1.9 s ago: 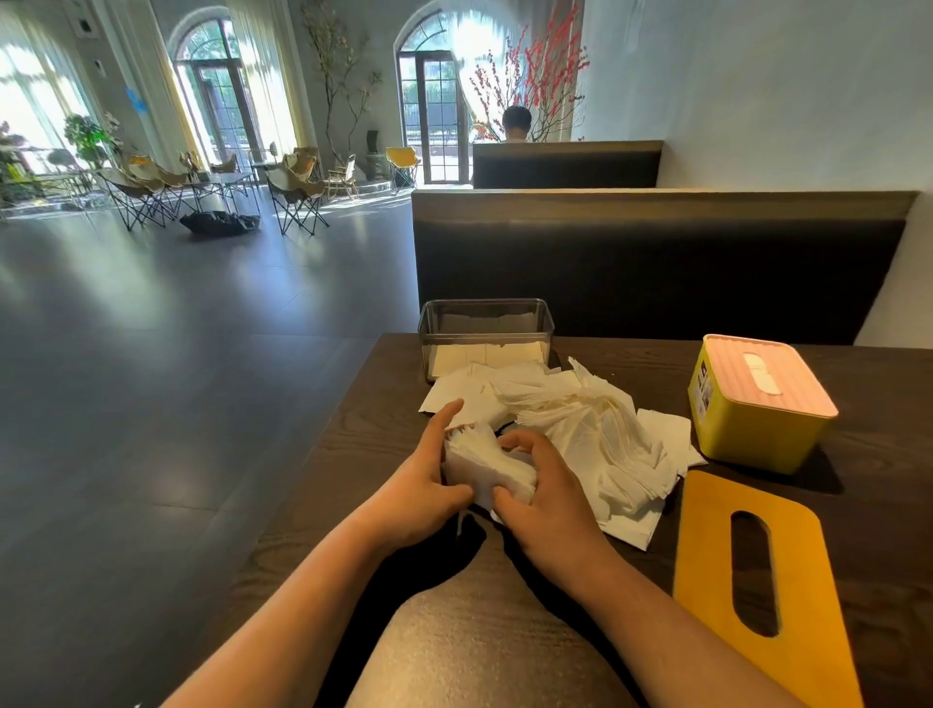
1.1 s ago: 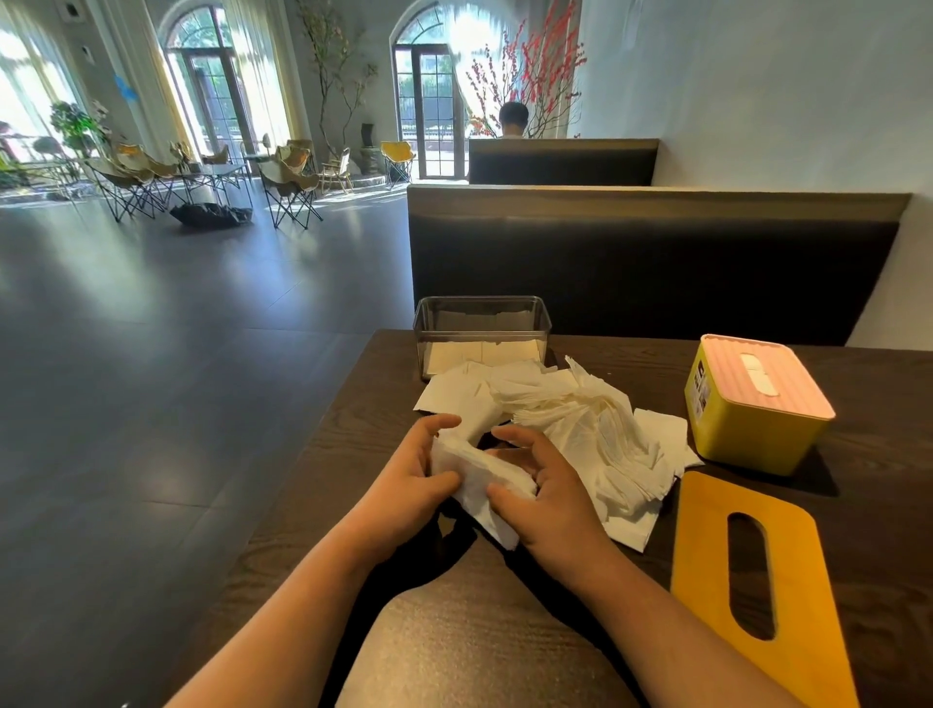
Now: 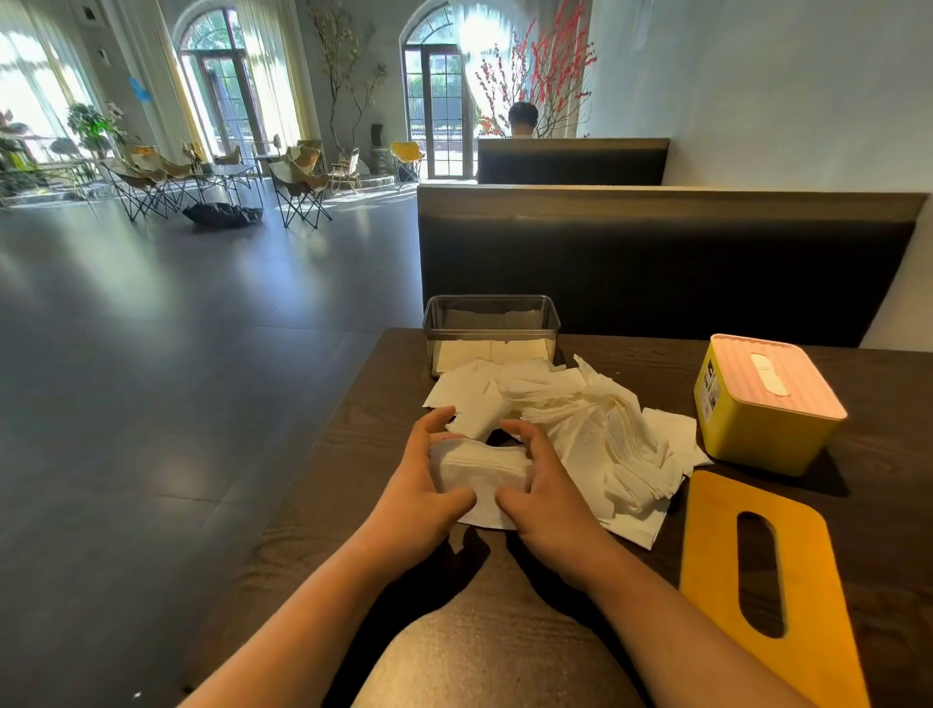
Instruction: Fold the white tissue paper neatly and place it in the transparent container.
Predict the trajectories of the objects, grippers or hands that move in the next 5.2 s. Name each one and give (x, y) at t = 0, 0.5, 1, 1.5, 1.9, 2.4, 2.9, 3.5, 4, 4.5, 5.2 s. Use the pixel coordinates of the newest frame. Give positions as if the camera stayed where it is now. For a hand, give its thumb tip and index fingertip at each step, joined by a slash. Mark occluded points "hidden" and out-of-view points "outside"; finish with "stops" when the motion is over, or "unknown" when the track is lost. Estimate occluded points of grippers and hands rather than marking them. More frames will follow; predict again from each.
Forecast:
left hand: (469, 498)/(459, 409) (469, 500)/(466, 423) (452, 484)/(458, 443) (459, 490)/(460, 447) (460, 491)/(462, 450) (459, 491)/(468, 455) (463, 494)/(467, 453) (465, 506)/(475, 455) (473, 501)/(471, 444) (480, 499)/(477, 443) (451, 459)/(467, 451)
right hand: (498, 494)/(496, 423) (504, 494)/(505, 406) (505, 480)/(519, 440) (501, 482)/(512, 470) (516, 470)/(511, 469) (506, 473)/(504, 461) (513, 466)/(517, 449) (508, 471)/(519, 431) (502, 477)/(509, 445) (502, 481)/(501, 461) (504, 473)/(509, 465)

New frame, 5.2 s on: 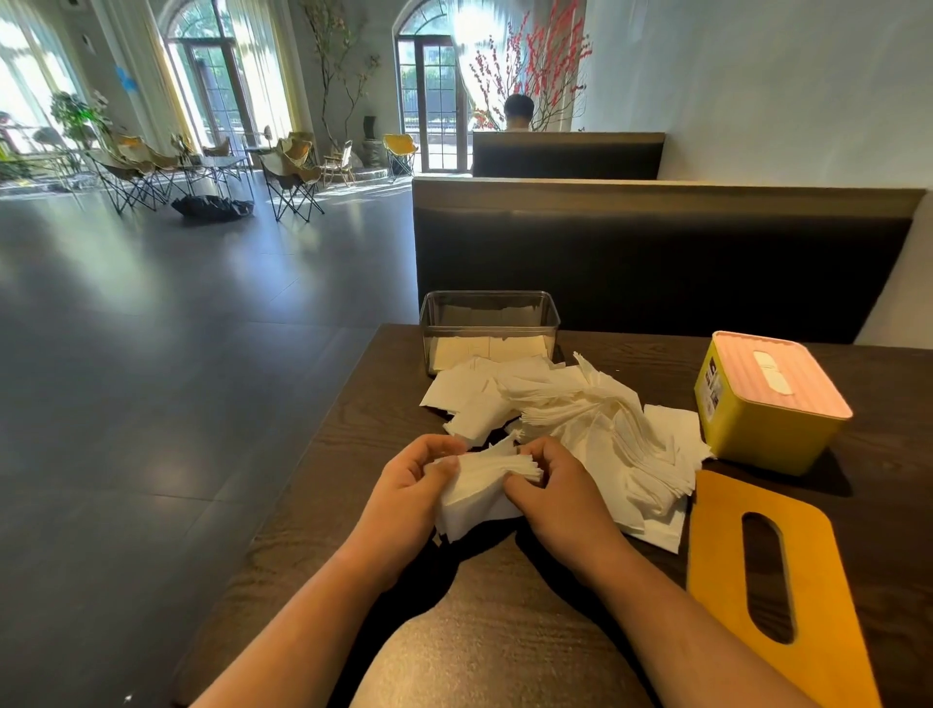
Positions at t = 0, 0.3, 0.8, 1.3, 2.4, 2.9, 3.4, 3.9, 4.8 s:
thick stack of white tissues: (481, 486) (486, 485) (490, 484) (488, 481) (494, 481) (497, 481) (495, 472) (491, 473) (488, 470)
left hand: (450, 460)/(467, 452) (454, 463)/(471, 455) (464, 462)/(474, 449) (477, 436)/(484, 443) (484, 445)/(506, 456) (498, 444)/(517, 449) (480, 486)/(485, 437) (486, 500)/(481, 412) (461, 478)/(460, 412)
right hand: (505, 474)/(510, 466) (502, 477)/(515, 435) (515, 472)/(508, 457) (519, 472)/(516, 462) (514, 469)/(526, 425) (510, 471)/(516, 400) (523, 464)/(522, 444) (505, 487)/(495, 456) (513, 485)/(502, 454)

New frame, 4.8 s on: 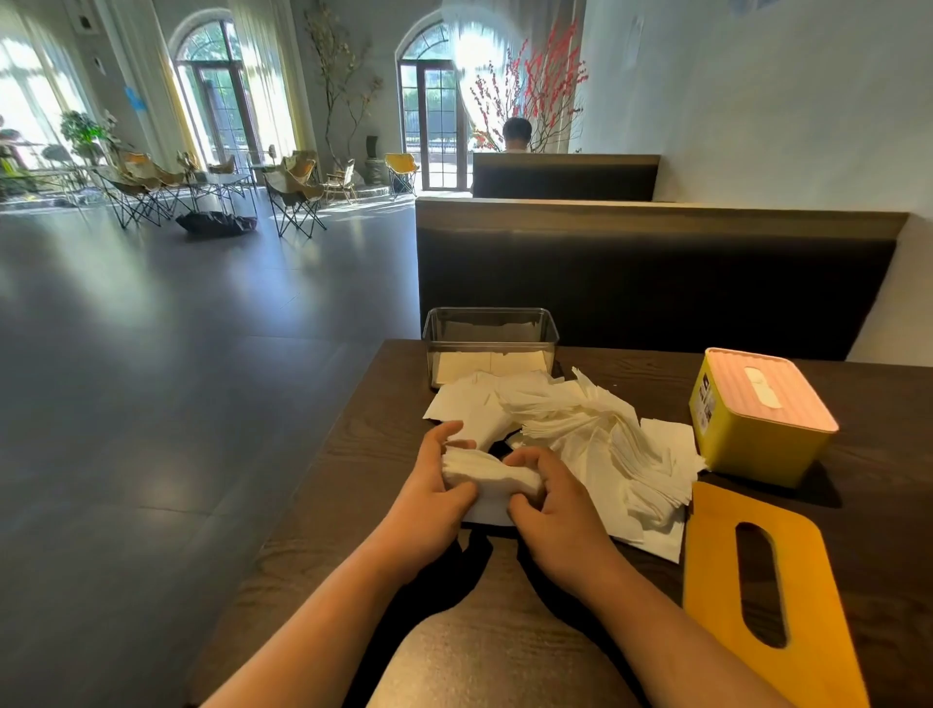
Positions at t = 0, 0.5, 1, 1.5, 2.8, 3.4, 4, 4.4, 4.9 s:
thick stack of white tissues: (490, 482) (489, 483) (496, 482) (494, 448) (453, 331) (459, 339) (463, 346) (459, 354) (454, 360)
left hand: (464, 489)/(463, 425) (455, 484)/(466, 440) (465, 488)/(476, 441) (490, 452)/(482, 422) (452, 311)/(442, 312) (446, 335)/(446, 345) (455, 354)/(449, 355) (455, 349)/(460, 343) (451, 351)/(467, 344)
right hand: (514, 496)/(504, 466) (512, 500)/(507, 461) (521, 495)/(510, 452) (523, 441)/(512, 399) (447, 332)/(437, 323) (440, 338)/(434, 327) (470, 355)/(466, 364) (478, 366)/(468, 367) (482, 358)/(465, 357)

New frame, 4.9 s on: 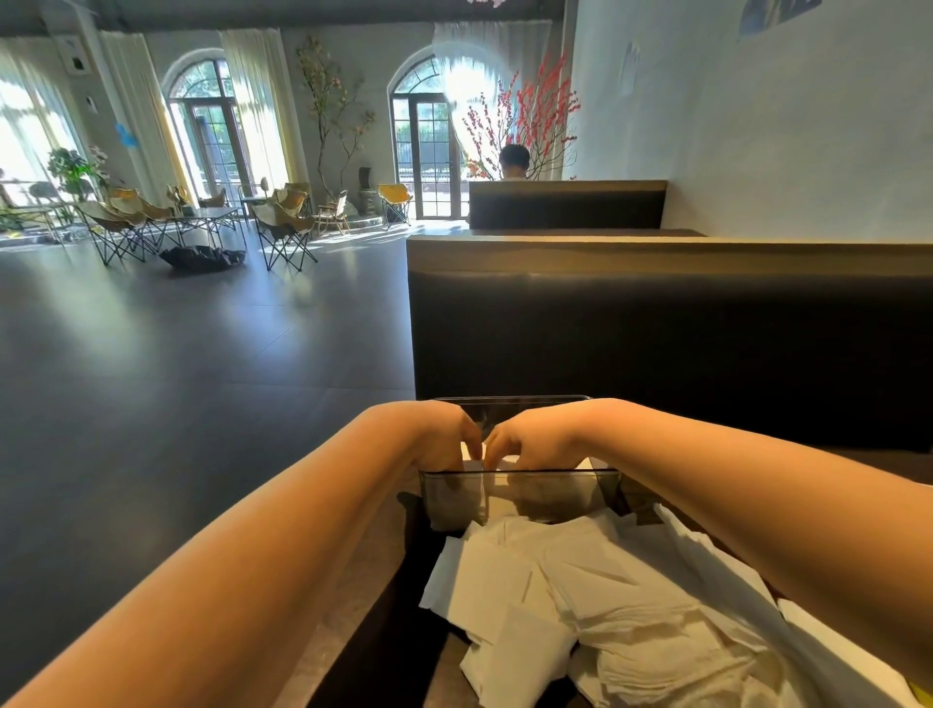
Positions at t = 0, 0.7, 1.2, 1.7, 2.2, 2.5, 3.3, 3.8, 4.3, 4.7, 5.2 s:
small stack of white tissues: hidden hidden (539, 668) (540, 690) outside outside (382, 632) (371, 599) (367, 599) (366, 598) (435, 662)
folded white tissue: hidden hidden hidden hidden hidden hidden (489, 598) (489, 598) (462, 591) (447, 592) (433, 656)
left hand: (460, 467)/(482, 450) (490, 449)/(479, 425) (558, 700)/(501, 637) outside/(536, 691) outside outside/(579, 703) (365, 608)/(393, 599) (347, 604)/(353, 573) (347, 606)/(350, 575) (342, 597)/(349, 566) (368, 588)/(440, 588)
right hand: (506, 478)/(481, 471) (509, 446)/(506, 451) (587, 687)/(560, 644) outside/(558, 593) (577, 707)/(575, 614) (605, 697)/(579, 683) (593, 703)/(578, 684) (525, 639)/(491, 576) (512, 630)/(476, 595) (463, 559)/(459, 546) (419, 592)/(408, 564)

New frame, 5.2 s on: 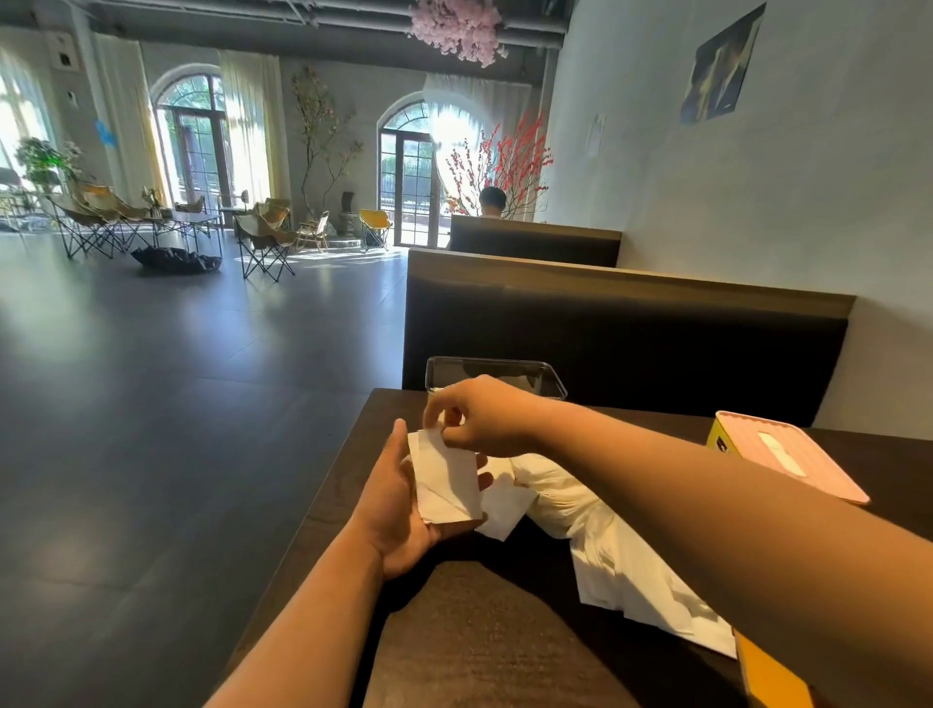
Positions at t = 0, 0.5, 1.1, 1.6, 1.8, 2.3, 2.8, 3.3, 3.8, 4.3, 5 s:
small stack of white tissues: (443, 479) (431, 473) (427, 474) (427, 471) (421, 470) (436, 483) (460, 490) (462, 493) (409, 475) (417, 480) (422, 482)
loose bunch of white tissues: hidden (522, 440) (531, 445) (525, 421) (514, 451) (483, 473) (463, 492) hidden hidden hidden hidden
white tissue sheet: (503, 509) (503, 509) (503, 509) (503, 509) (503, 509) (503, 509) (503, 509) (503, 509) (503, 509) (520, 539) (528, 542)
left hand: (408, 425)/(448, 438) (418, 456)/(436, 450) (414, 458)/(432, 453) (409, 454)/(425, 447) (406, 452)/(423, 446) (434, 459)/(449, 451) (439, 444)/(474, 454) (474, 475)/(479, 461) (410, 460)/(408, 449) (420, 462)/(423, 455) (427, 466)/(430, 457)
right hand: (438, 432)/(429, 422) (503, 480)/(523, 447) (536, 434)/(545, 445) (546, 393)/(519, 405) (535, 424)/(497, 439) (494, 443)/(497, 426) (472, 455)/(482, 426) (516, 416)/(481, 410) (502, 477)/(490, 463) (502, 475)/(517, 510) (519, 528)/(531, 525)

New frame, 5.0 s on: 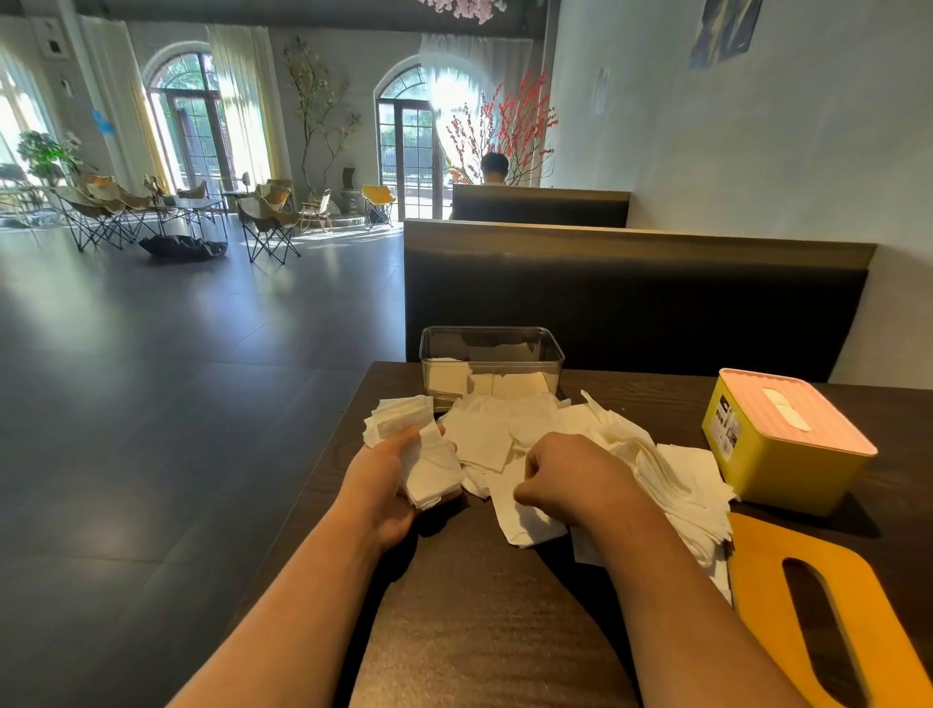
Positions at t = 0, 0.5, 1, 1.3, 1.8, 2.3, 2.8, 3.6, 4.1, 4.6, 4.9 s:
small stack of white tissues: (417, 451) (418, 453) (417, 452) (416, 452) (437, 451) (448, 460) (409, 447) (411, 446) (411, 442) (417, 443) (422, 443)
white tissue sheet: (522, 505) (514, 482) (506, 512) (506, 514) (456, 484) (451, 465) hidden hidden hidden hidden hidden
left hand: (421, 435)/(423, 426) (424, 436)/(429, 428) (423, 434)/(419, 424) (421, 433)/(419, 426) (459, 432)/(459, 413) (451, 428)/(464, 432) (409, 432)/(410, 430) (414, 434)/(414, 430) (416, 437)/(421, 430) (417, 431)/(427, 425) (420, 427)/(431, 424)
right hand: (514, 492)/(526, 490) (507, 509)/(527, 475) (493, 503)/(510, 470) (507, 501)/(513, 492) (475, 448)/(472, 454) (495, 416)/(500, 387) (502, 463)/(485, 423) (478, 448)/(472, 436) (482, 461)/(470, 438) (482, 460)/(470, 437) (484, 459)/(470, 424)

